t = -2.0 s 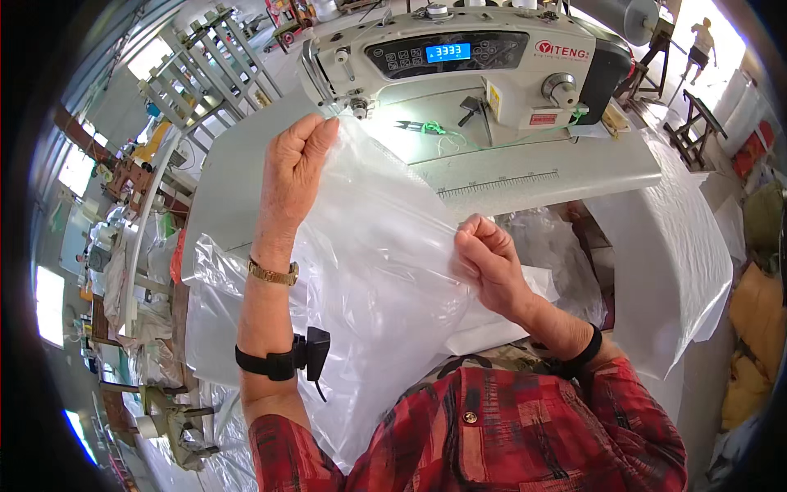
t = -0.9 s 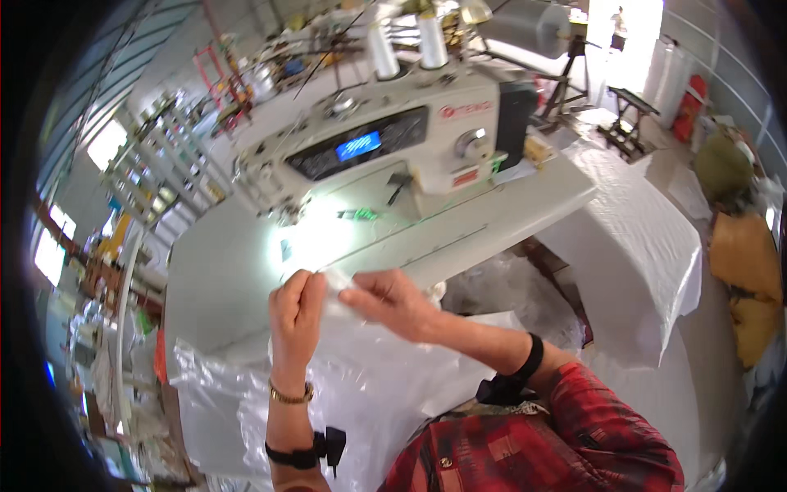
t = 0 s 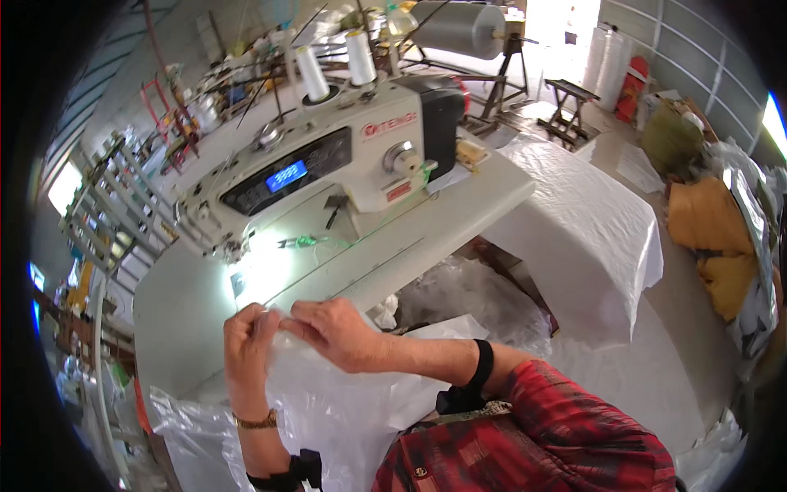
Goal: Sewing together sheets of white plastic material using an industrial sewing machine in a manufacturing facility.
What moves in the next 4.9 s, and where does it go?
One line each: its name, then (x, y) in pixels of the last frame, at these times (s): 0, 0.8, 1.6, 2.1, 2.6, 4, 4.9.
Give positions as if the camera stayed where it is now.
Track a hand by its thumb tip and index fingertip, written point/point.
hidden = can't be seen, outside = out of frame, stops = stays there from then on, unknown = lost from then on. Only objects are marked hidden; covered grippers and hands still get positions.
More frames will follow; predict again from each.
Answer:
clear plastic sheet: (314, 406) (301, 416) (299, 386) (295, 382) (296, 401) (285, 385) (283, 385)
white woven plastic sheet: (393, 394) (393, 394) (345, 375) (332, 365) (337, 384) (321, 365) (319, 364)
left hand: (275, 310)/(268, 336) (276, 293)/(284, 311) (267, 271)/(258, 282) (265, 274)/(256, 283) (279, 306)/(267, 286) (273, 305)/(263, 286) (268, 294)/(260, 280)
right hand: (287, 328)/(309, 327) (312, 330)/(283, 296) (291, 276)/(293, 274) (277, 283)/(278, 280) (276, 288)/(278, 280) (276, 289)/(271, 281) (281, 277)/(278, 275)

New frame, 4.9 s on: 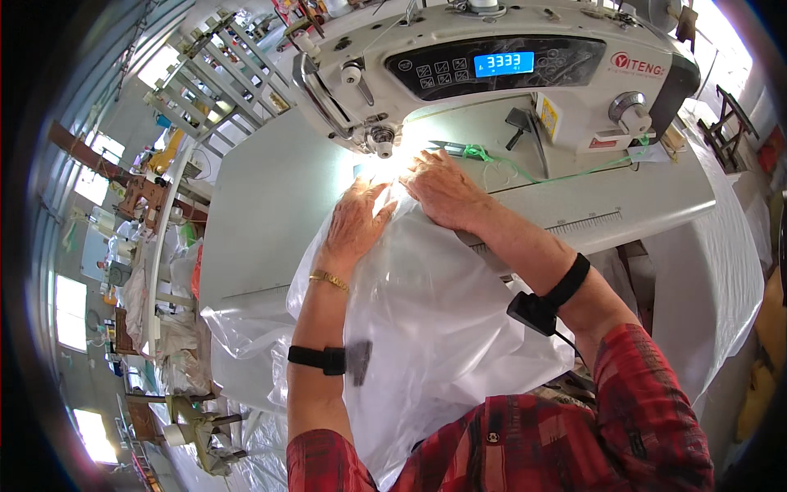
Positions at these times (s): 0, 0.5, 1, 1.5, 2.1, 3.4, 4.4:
clear plastic sheet: (375, 314) (369, 331) (348, 377) (348, 375) (316, 374) (331, 423) (343, 382)
white woven plastic sheet: (443, 320) (457, 369) (431, 372) stops
left hand: (392, 203)/(385, 183) (395, 338)/(364, 278) (310, 432)/(315, 438) (305, 420)/(297, 411) (388, 375)/(371, 350) (234, 466)/(231, 459) (431, 371)/(427, 363)
right hand: (414, 187)/(410, 183) (433, 186)/(434, 178) (388, 360)/(386, 364) (408, 437)/(416, 436) (391, 400)/(396, 405) (446, 330)/(450, 335) (442, 411)/(440, 401)

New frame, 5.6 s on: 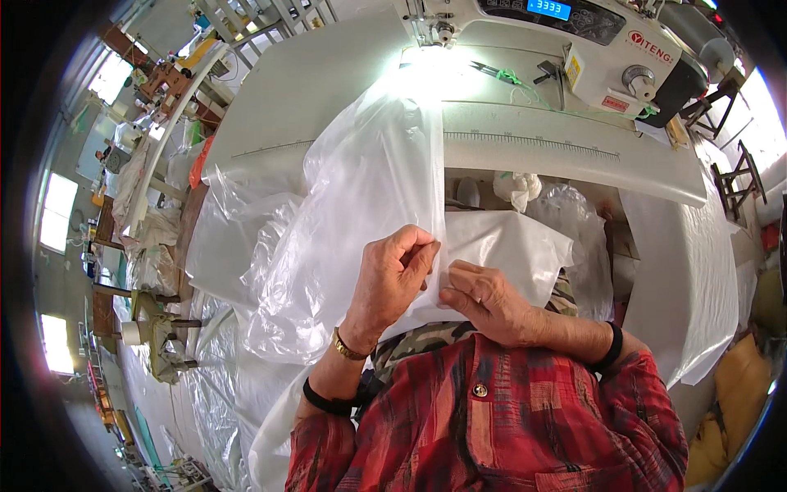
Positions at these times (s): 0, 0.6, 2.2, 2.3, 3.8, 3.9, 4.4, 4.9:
clear plastic sheet: (332, 221) (316, 202) (320, 194) (322, 191) (335, 188) (337, 196) (337, 211) (348, 224)
white woven plastic sheet: (449, 246) (405, 248) (386, 212) (388, 210) (423, 209) (431, 211) (438, 225) (445, 231)
left hand: (434, 244)/(433, 253) (377, 236)/(374, 243) (395, 267)/(409, 241) (396, 264)/(411, 241) (435, 234)/(407, 194) (431, 252)/(409, 224) (421, 269)/(409, 277) (400, 260)/(414, 274)
right hand: (443, 299)/(454, 298) (420, 279)/(417, 266) (421, 110)/(437, 100) (421, 111)/(437, 101) (450, 108)/(441, 86) (461, 121)/(457, 96) (454, 264)/(451, 266) (454, 276)/(453, 256)

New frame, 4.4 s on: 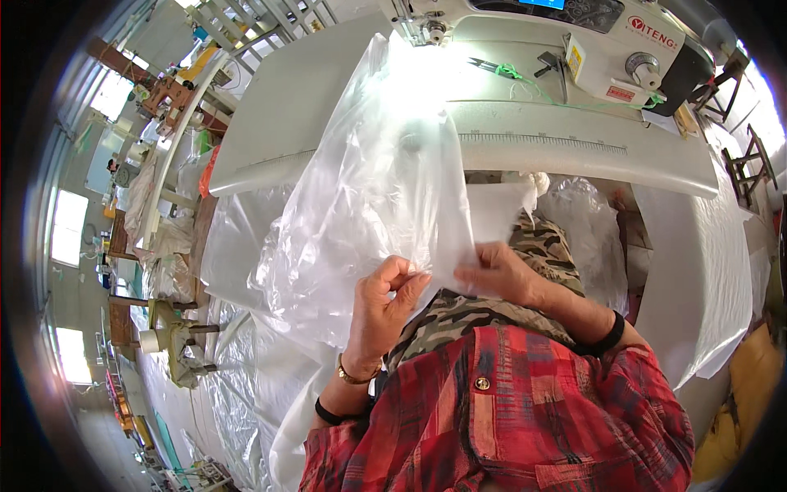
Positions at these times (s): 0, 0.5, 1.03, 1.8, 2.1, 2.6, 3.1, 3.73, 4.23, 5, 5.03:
clear plastic sheet: (338, 221) (350, 235) (345, 239) (344, 196) (342, 234) (337, 244) (327, 212) (323, 241) (327, 239) (334, 217) (335, 211)
white woven plastic sheet: (443, 228) (448, 236) (448, 236) (427, 240) (448, 251) (438, 263) (413, 302) (392, 252) (398, 252) (400, 241) (401, 237)
left hand: (424, 275)/(414, 283) (402, 268)/(419, 279) (405, 280)/(425, 275) (349, 240)/(347, 236) (440, 279)/(438, 282) (432, 284)/(426, 290) (393, 271)/(389, 272) (427, 300)/(430, 295) (422, 295)/(419, 295) (402, 299)/(410, 272) (405, 300)/(415, 273)
right hand: (460, 267)/(457, 269) (458, 282)/(456, 261) (419, 352)/(396, 323) (468, 257)/(474, 265) (453, 301)/(457, 305) (435, 357)/(435, 349) (322, 263)/(308, 245) (412, 184)/(408, 166) (452, 124)/(429, 121) (423, 109)/(419, 104) (421, 109)/(418, 104)

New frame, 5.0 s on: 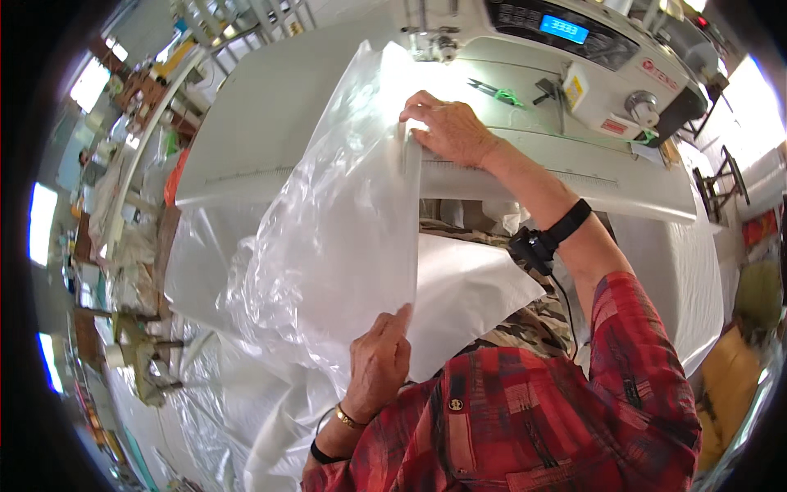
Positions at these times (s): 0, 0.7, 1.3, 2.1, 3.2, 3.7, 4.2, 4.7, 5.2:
clear plastic sheet: (320, 240) (327, 199) (308, 208) (300, 246) (249, 191) (228, 175) (252, 141) (273, 194) (281, 209)
white woven plastic sheet: (393, 271) (398, 210) (398, 237) (393, 253) (349, 264) (341, 273) (342, 303) stops
left hand: (397, 335)/(407, 307) (413, 242)/(420, 235) (417, 129)/(413, 139) (376, 316)/(351, 298) (317, 300)/(318, 293) (274, 198)/(271, 192) (261, 176)/(265, 158) (339, 241)/(329, 248) (372, 277)/(364, 254)
right hand: (415, 131)/(411, 124) (417, 124)/(431, 119) (426, 119)/(432, 111) (495, 210)/(494, 186) (448, 292)/(467, 279) (365, 216)/(356, 198) (331, 177)/(331, 182) (401, 223)/(392, 235) (374, 281)/(371, 287)

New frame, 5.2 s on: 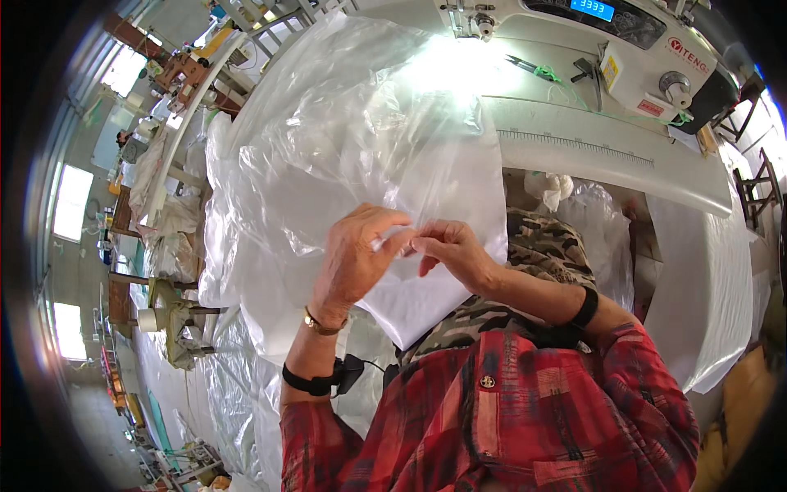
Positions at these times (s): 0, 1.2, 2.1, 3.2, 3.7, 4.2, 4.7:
clear plastic sheet: (326, 166) (330, 190) (326, 187) (355, 132) (337, 119) (320, 141) (328, 148)
white woven plastic sheet: (412, 246) (388, 252) (388, 238) (408, 193) (411, 173) (427, 177) (437, 189)
left hand: (409, 232)/(402, 210) (460, 235)/(460, 234) (430, 249)/(434, 215) (452, 203)/(457, 191) (457, 114)/(453, 114) (427, 146)/(407, 119) (386, 184)/(381, 191)
right hand: (411, 239)/(408, 245) (456, 298)/(466, 295) (374, 246)/(373, 234) (462, 106)/(470, 92) (472, 102)/(474, 94) (484, 90)/(476, 73) (518, 199)/(529, 158)

